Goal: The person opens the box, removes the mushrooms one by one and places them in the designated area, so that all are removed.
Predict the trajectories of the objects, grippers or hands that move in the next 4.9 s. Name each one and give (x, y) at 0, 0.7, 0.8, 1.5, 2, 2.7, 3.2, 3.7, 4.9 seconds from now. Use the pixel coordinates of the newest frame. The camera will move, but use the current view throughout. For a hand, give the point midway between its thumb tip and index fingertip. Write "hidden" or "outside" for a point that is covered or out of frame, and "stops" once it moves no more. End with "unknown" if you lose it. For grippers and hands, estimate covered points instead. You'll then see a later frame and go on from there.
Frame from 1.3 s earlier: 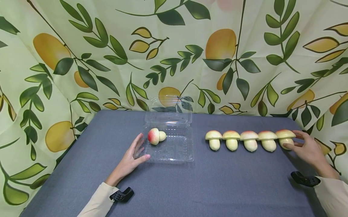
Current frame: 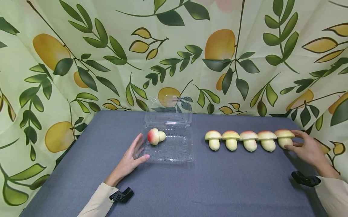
right hand: (294, 139) (291, 137) (292, 137) (292, 136) (284, 133) (266, 131) (249, 130) (236, 130) (204, 132)

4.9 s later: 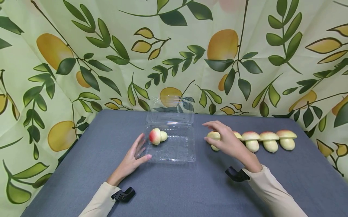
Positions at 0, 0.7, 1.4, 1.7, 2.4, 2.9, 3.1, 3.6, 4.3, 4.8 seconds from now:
right hand: (206, 132) (190, 136) (177, 139) (171, 140) (163, 139) (160, 138) (158, 138) (158, 139) (160, 141) (161, 142)

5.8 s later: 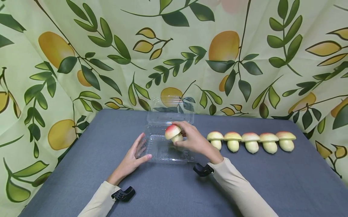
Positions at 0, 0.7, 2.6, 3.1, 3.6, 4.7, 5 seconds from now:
toy mushroom with bright red cap: (174, 134) (184, 131) (213, 127) (225, 126) (237, 126) (268, 129) (278, 129)
right hand: (174, 134) (186, 132) (216, 127) (228, 126) (241, 126) (272, 129) (282, 129)

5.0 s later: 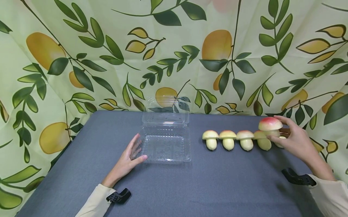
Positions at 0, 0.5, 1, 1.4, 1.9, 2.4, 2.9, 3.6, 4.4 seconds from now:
toy mushroom with bright red cap: (271, 127) (279, 127) (292, 128) (299, 130) (301, 130) (302, 133) (300, 135) (298, 136) (297, 136)
right hand: (275, 127) (283, 128) (295, 127) (303, 127) (307, 129) (309, 131) (308, 135) stops

